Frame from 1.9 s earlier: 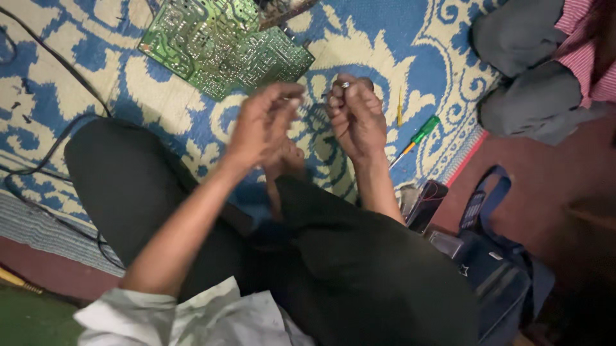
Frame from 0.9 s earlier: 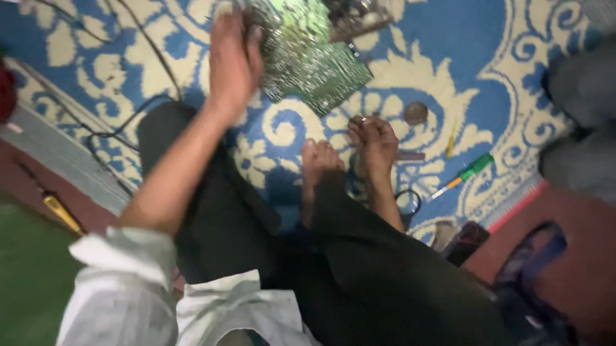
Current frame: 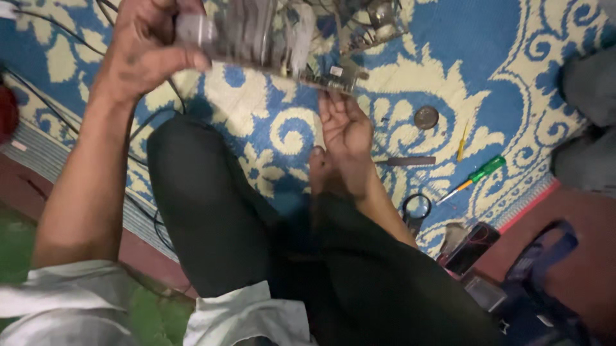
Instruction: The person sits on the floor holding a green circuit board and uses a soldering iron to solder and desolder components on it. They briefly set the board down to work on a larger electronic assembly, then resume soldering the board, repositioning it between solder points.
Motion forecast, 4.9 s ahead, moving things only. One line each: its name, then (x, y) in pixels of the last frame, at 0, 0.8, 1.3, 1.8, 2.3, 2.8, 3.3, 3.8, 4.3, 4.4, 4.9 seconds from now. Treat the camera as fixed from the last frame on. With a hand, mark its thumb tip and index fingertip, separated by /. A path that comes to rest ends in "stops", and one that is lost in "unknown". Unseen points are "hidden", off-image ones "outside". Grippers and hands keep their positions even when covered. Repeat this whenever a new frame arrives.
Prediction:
green circuit board: (269, 53) (292, 42) (280, 37) (293, 39) (303, 38) (298, 34) (295, 37) (296, 35) (299, 35) stops
left hand: (210, 62)/(205, 29) (268, 101)/(269, 96) (236, 84)/(244, 72) (247, 52)/(228, 25) (263, 58)/(244, 27) (263, 56)/(242, 21) (263, 43)/(242, 11) (259, 42)/(244, 11) (262, 45)/(253, 16) stops
right hand: (349, 92)/(341, 92) outside (399, 97)/(392, 104) (237, 63)/(235, 55) (292, 24)/(292, 23) (276, 25)/(266, 17) (289, 21)/(288, 14) (281, 30)/(276, 24) (274, 34)/(267, 22) (276, 34)/(268, 25) (269, 34)/(262, 23)

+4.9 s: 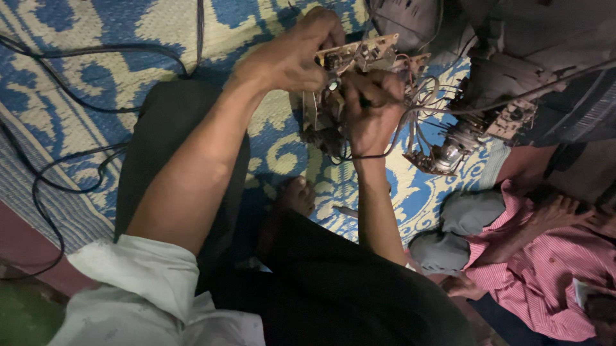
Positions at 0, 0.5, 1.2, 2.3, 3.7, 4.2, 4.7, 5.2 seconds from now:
green circuit board: (354, 86) (349, 84) (348, 77) (346, 78) (348, 86) (348, 88) (350, 89) (327, 137)
left hand: (319, 71)/(335, 42) (315, 70)/(331, 40) (314, 66)/(331, 31) (311, 64)/(327, 30) (280, 88)/(322, 67) (285, 84)/(326, 68) (286, 83)/(331, 76) (272, 105)/(295, 86)
right hand: (348, 83)/(351, 73) (348, 88)/(350, 78) (344, 86)/(339, 76) (344, 86)/(340, 77) (392, 120)/(412, 103) (400, 112)/(410, 100) (403, 124)/(409, 115) (374, 175)/(364, 178)

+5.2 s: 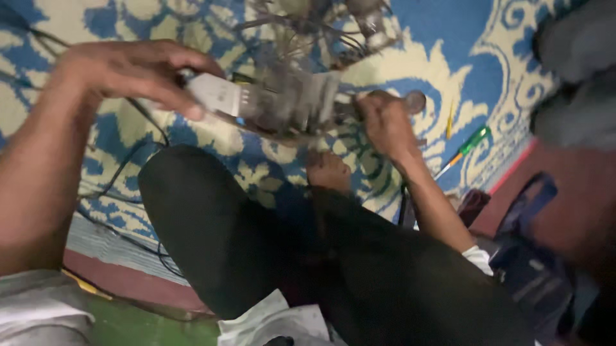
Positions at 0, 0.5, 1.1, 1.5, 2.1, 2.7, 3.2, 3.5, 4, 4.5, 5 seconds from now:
green circuit board: (277, 104) (263, 91) (270, 80) (293, 67) (278, 65) (268, 67) (272, 67) (273, 67) (277, 63) (289, 61) (290, 48)
small yellow screwdriver: (449, 121) (449, 121) (449, 121) (449, 121) (456, 120) (450, 126) (433, 107) (428, 106) (454, 108) (442, 121) (294, 80)
left hand: (199, 120)/(222, 88) (205, 66)/(206, 66) (213, 43)/(230, 49) (221, 37)/(240, 38) (232, 46)/(249, 53) (222, 45)/(246, 61) (225, 34)/(256, 59) (226, 23)/(257, 51) (227, 29)/(249, 51) (220, 33)/(237, 33) (229, 30)/(249, 33)
right hand: (359, 98)/(360, 106) (333, 103)/(329, 112) (341, 106)/(341, 105) (363, 63)/(374, 47) (462, 124)/(468, 121) (445, 121)/(450, 111) (430, 107)/(434, 99) (425, 103)/(428, 94) (453, 99)/(453, 93) (447, 124)/(441, 117) (305, 96)/(302, 84)

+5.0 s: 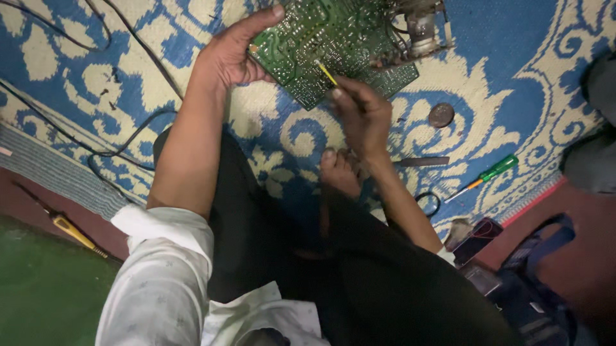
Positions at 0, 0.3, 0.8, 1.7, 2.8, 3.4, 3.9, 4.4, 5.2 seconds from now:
small yellow screwdriver: (329, 76) (319, 77) (316, 76) (313, 73) (312, 73) (311, 75) (312, 74) (310, 74) (342, 77)
right hand: (338, 95)/(337, 82) (327, 91)/(326, 80) (325, 89)/(323, 79) (323, 87)/(322, 76) (324, 89)/(320, 79) (323, 89)/(320, 79) (321, 87)/(317, 81) (321, 92)/(319, 82) (351, 96)/(353, 87)

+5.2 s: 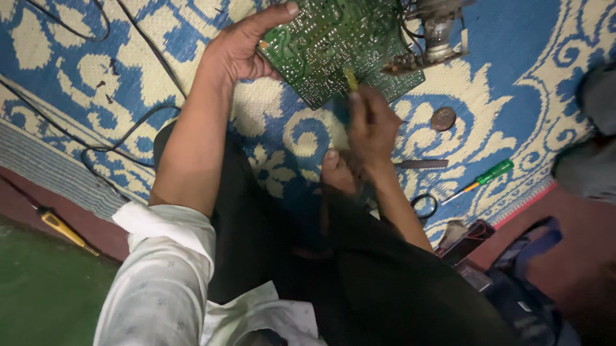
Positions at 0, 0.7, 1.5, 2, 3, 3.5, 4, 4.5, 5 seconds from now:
green circuit board: (341, 45) (335, 40) (336, 42) (339, 44) (335, 79) stops
small yellow screwdriver: (351, 79) (477, 87) stops
yellow soldering iron: (52, 220) (52, 220) (52, 220) (52, 220) (52, 220) (53, 217) (247, 210) (497, 201) (444, 174)
left hand: (290, 12)/(309, 22) (293, 8)/(313, 31) outside/(298, 14) (258, 23)/(289, 27) (99, 178)/(80, 177) (79, 216)/(67, 217) unknown
right hand: (359, 97)/(360, 88) (343, 106)/(343, 98) (308, 111)/(328, 89) (308, 109)/(327, 90) (365, 123)/(370, 121) (339, 148)/(341, 138) (307, 177)/(302, 214) (510, 210)/(500, 187) (440, 169)/(440, 172)

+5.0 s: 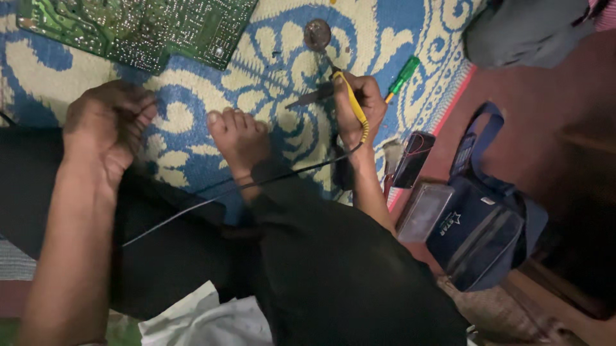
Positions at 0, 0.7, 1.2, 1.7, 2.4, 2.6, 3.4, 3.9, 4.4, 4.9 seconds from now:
green circuit board: (140, 21) (140, 21) (140, 21) (140, 21) (140, 21) (140, 21) outside outside outside outside
yellow soldering iron: (343, 85) (337, 85) (339, 90) (380, 120) (386, 119) (393, 148) (341, 249) (295, 75) (261, 68) (209, 50)
left hand: (129, 98)/(136, 82) (127, 102)/(134, 79) (134, 99)/(135, 82) (108, 90)/(100, 80) (103, 54)/(94, 58) (102, 37)/(104, 50) (108, 20)/(98, 23) (109, 18)/(102, 17) (107, 17)/(101, 20) (7, 11)/outside
right hand: (341, 83)/(343, 87) (335, 84)/(336, 84) (335, 90)/(336, 88) (391, 119)/(381, 131) (402, 110)/(391, 114) (423, 125)/(394, 125) (397, 241)/(340, 225) (335, 72)/(332, 76) (295, 62)/(296, 66) (236, 45)/(237, 48)

